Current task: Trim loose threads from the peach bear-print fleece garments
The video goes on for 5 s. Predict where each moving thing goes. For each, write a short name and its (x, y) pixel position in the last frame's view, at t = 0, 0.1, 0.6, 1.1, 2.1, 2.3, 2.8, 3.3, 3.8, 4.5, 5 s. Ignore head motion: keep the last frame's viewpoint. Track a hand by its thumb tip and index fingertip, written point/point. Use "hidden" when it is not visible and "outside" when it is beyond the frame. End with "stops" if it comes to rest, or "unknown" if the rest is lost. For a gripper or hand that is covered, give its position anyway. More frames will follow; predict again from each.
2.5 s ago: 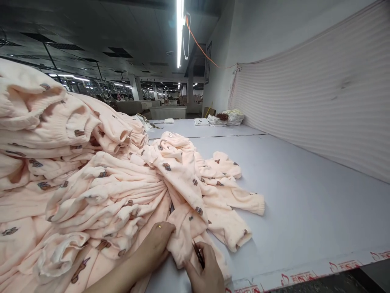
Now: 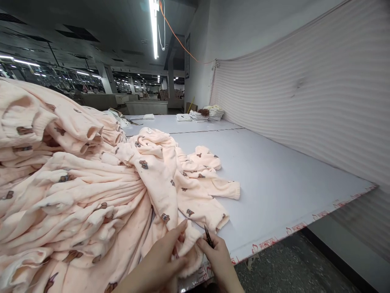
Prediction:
black thread snips: (208, 237) (204, 240) (205, 253) (205, 239) (197, 252) (200, 252) (204, 248) (223, 215) (231, 219) (227, 219) (240, 191)
peach bear-print fleece garment: (160, 186) (159, 186) (160, 188) (160, 189) (158, 191) (159, 191) (159, 187) (171, 185) (176, 184) (175, 183) (176, 179)
left hand: (183, 253)/(189, 224) (186, 255)/(191, 226) (174, 255)/(174, 236) (181, 256)/(184, 258) (181, 242)/(188, 241) (182, 243)/(190, 245) (173, 248)/(178, 244) (203, 256)/(199, 252) (211, 220)/(214, 215) (209, 223)/(215, 225) (228, 212)/(223, 200)
right hand: (197, 236)/(198, 247) (195, 236)/(194, 247) (201, 252)/(196, 238) (201, 236)/(203, 241) (193, 257)/(187, 243) (194, 254)/(188, 247) (197, 249)/(194, 239) (225, 218)/(220, 214) (226, 215)/(226, 216) (224, 214)/(220, 212) (235, 190)/(233, 189)

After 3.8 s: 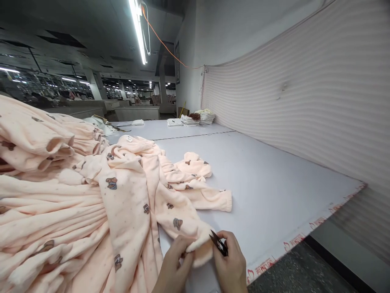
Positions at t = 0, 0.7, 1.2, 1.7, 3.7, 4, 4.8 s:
black thread snips: (219, 243) (214, 245) (230, 204) (221, 235) (219, 167) (218, 170) (208, 166)
peach bear-print fleece garment: (152, 203) (151, 203) (156, 195) (155, 200) (155, 171) (157, 163) (159, 165)
left hand: (194, 249)/(199, 240) (191, 255)/(199, 256) (216, 234)/(211, 217) (196, 228)/(188, 215) (200, 185)/(194, 176) (199, 170)/(199, 167) (200, 172)/(198, 175)
right hand: (213, 239)/(214, 239) (211, 239)/(206, 236) (224, 203)/(222, 202) (212, 229)/(215, 226) (215, 169)/(213, 169) (211, 167)/(211, 164) (203, 165)/(209, 170)

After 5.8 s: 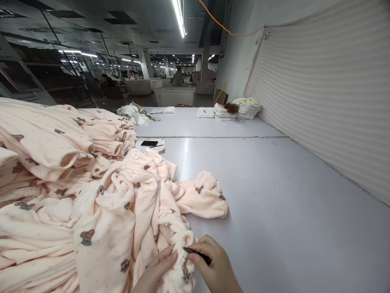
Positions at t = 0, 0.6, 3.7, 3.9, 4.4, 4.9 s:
black thread snips: (198, 255) (201, 254) (227, 241) (234, 232) (227, 236) (231, 204)
peach bear-print fleece garment: (143, 221) (146, 220) (162, 207) (165, 207) (168, 203) (168, 198)
left hand: (180, 251)/(189, 245) (184, 247)/(191, 243) (214, 246)/(207, 235) (216, 236)/(221, 235) (213, 226)/(220, 224) (217, 233)/(216, 227)
right hand: (192, 255)/(186, 252) (195, 254)/(189, 249) (220, 236)/(217, 233) (224, 229)/(228, 230) (222, 236)/(218, 235) (225, 202)/(226, 204)

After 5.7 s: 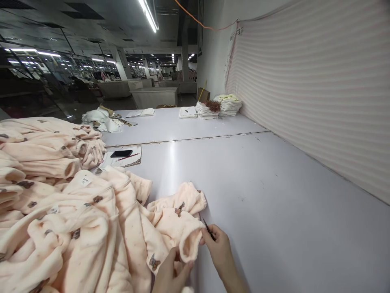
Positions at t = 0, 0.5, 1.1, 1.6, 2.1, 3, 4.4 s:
black thread snips: (209, 230) (190, 249) (196, 239) (202, 217) (199, 206) (193, 228) (211, 210)
peach bear-print fleece garment: (129, 234) (121, 238) (122, 237) (123, 233) (124, 220) (121, 225) (124, 225)
left hand: (190, 257)/(185, 257) (175, 252)/(179, 262) (178, 254)/(178, 262) unknown
right hand: (202, 228)/(203, 240) (188, 252)/(181, 242) (191, 245)/(189, 233) (194, 214)/(196, 211) (195, 206)/(194, 200) (188, 230)/(185, 224) (205, 210)/(204, 221)

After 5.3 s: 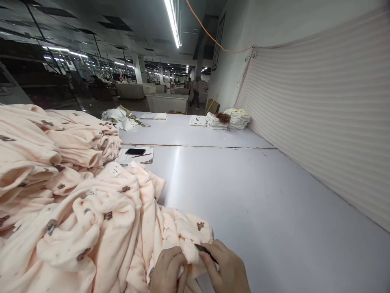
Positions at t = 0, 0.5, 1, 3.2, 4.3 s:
black thread snips: (206, 252) (198, 267) (201, 266) (213, 245) (202, 265)
peach bear-print fleece garment: (134, 232) (130, 236) (129, 238) (133, 231) (125, 241)
left hand: (180, 262)/(186, 261) (173, 274)/(179, 274) (176, 274)/(180, 272) (197, 288)/(194, 266) (176, 267)/(187, 259)
right hand: (203, 252)/(198, 248) (193, 268)/(188, 267) (200, 275)/(199, 252) (207, 249)/(204, 254) (198, 266)/(191, 259)

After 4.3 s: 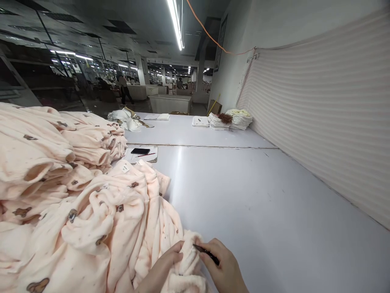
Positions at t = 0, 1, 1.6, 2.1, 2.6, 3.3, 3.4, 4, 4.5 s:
black thread snips: (207, 253) (223, 284) (200, 290) (208, 288) (143, 215) (172, 211) (162, 233) (162, 224) (157, 224)
peach bear-print fleece garment: (137, 230) (129, 240) (120, 249) (115, 251) (103, 250) (110, 243) (105, 242) (113, 237) (106, 242)
left hand: (184, 253)/(193, 247) (174, 275)/(177, 280) outside outside outside/(73, 271) outside/(28, 286) (69, 279)/(63, 248) (123, 278)/(136, 267) (111, 254)/(125, 251)
right hand: (203, 253)/(196, 247) (207, 292)/(205, 281) (196, 290)/(190, 287) (198, 284)/(195, 281) (131, 220)/(139, 204) (161, 213)/(163, 210) (153, 229)/(153, 227) (154, 223)/(156, 221) (148, 218)/(151, 215)

